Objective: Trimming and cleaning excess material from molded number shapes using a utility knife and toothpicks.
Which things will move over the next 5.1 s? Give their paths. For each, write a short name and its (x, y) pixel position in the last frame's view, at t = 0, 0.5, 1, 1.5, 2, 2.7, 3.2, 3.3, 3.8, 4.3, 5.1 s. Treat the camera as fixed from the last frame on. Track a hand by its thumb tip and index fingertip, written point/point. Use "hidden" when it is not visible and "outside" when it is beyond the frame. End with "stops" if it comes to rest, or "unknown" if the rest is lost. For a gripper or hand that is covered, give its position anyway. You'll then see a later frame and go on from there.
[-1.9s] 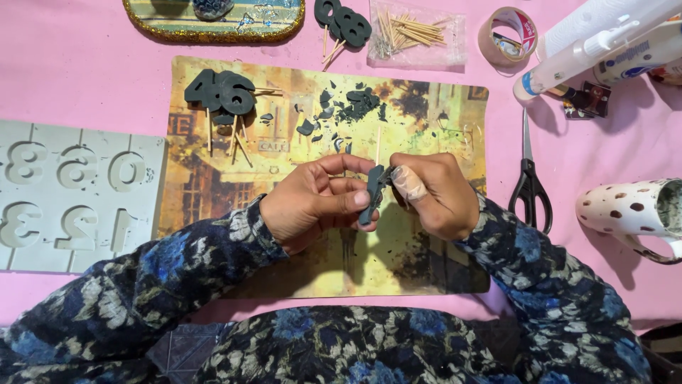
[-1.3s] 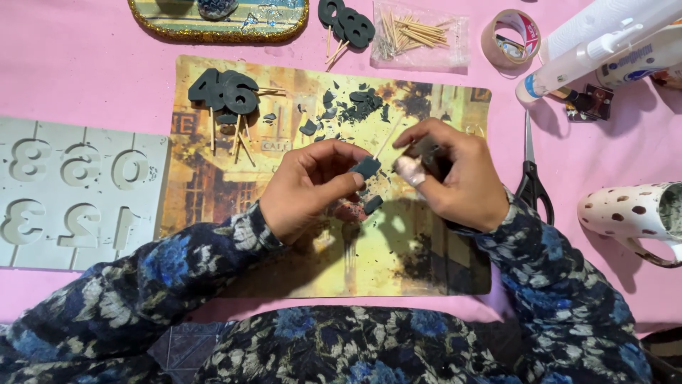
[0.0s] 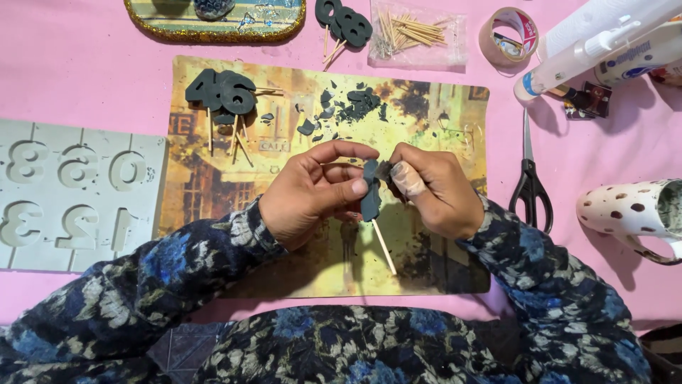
utility knife: (392, 181) (391, 176) (386, 187) (387, 195) (392, 192) (389, 204) (400, 177) (395, 182) (390, 191) (406, 172) (394, 184)
right hand: (397, 166)/(394, 188) (402, 162)/(396, 184) (392, 171)/(393, 199) (389, 177)/(393, 206) (395, 169)/(395, 202) (388, 179)/(394, 213) (410, 168)/(402, 196) (408, 169)/(404, 198) (397, 171)/(398, 204) (417, 162)/(408, 191) (398, 165)/(401, 203)

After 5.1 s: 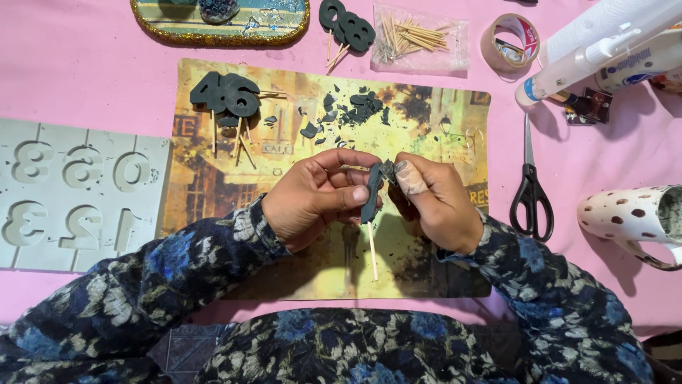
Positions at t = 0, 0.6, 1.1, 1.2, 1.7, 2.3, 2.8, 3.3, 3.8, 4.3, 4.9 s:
dark molded number on a toothpick: (372, 194) (372, 192) (372, 191) (370, 188) (366, 177) (373, 198) (372, 196) (373, 197) (372, 190) (374, 199) (374, 200)
utility knife: (395, 186) (398, 181) (394, 182) (392, 185) (410, 164) (398, 183) (397, 188) (399, 185) (401, 185) (395, 194) (395, 198)
left hand: (366, 193)/(371, 165) (366, 193)/(371, 165) (365, 192)/(370, 164) (363, 190)/(368, 162) (366, 178)/(364, 143) (371, 197)/(374, 168) (370, 195)/(375, 165) (370, 195)/(375, 167) (366, 183)/(374, 157) (368, 191)/(375, 186) (367, 191)/(374, 186)
right hand: (399, 167)/(402, 205) (408, 164)/(404, 197) (405, 168)/(403, 197) (403, 169)/(400, 200) (421, 146)/(416, 181) (405, 164)/(406, 198) (404, 172)/(401, 204) (408, 170)/(400, 202) (404, 167)/(407, 207) (399, 172)/(403, 214) (394, 181)/(398, 221)

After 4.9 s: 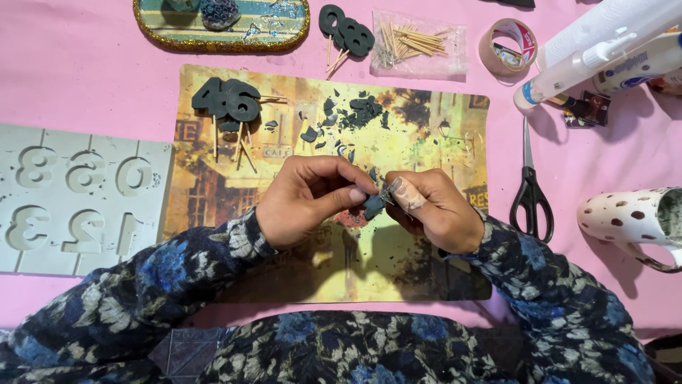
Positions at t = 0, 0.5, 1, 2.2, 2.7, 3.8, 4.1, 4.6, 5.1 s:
dark molded number on a toothpick: (373, 203) (372, 199) (368, 193) (354, 169) (345, 157) (344, 161) (350, 191) (275, 145) (206, 103)
utility knife: (394, 201) (394, 197) (394, 208) (391, 161) (397, 190) (395, 194) (386, 194) (398, 180) (417, 178)
small dark broken-off piece: (371, 213) (371, 213) (371, 213) (371, 213) (371, 213) (384, 177) (364, 197) hidden hidden
left hand: (366, 194)/(373, 189) (364, 190)/(370, 184) (360, 183)/(368, 177) (348, 163)/(348, 148) (346, 152)/(347, 143) (348, 160)/(349, 142) (355, 188)/(364, 163) (299, 167)/(310, 151) (216, 87)/(206, 84)
right hand: (393, 184)/(398, 224) (396, 178)/(394, 215) (394, 189)/(403, 229) (402, 157)/(405, 176) (391, 197)/(391, 184) (398, 202)/(387, 179) (371, 199)/(363, 182) (388, 193)/(382, 171) (413, 192)/(398, 174)

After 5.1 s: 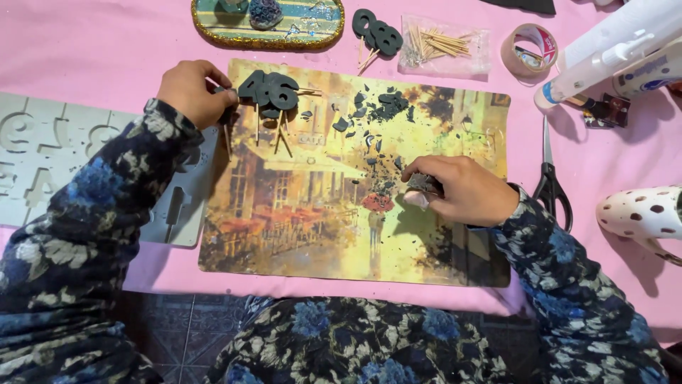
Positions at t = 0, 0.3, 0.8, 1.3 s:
utility knife: (424, 183) (425, 179) (405, 170) (410, 169)
left hand: (237, 93)/(229, 90) (236, 95)/(219, 84) (362, 51)/(365, 63) (376, 40)/(386, 35)
right hand: (420, 197)/(406, 179) (410, 197)/(417, 174) (398, 186)/(425, 169) (401, 182)/(427, 171)

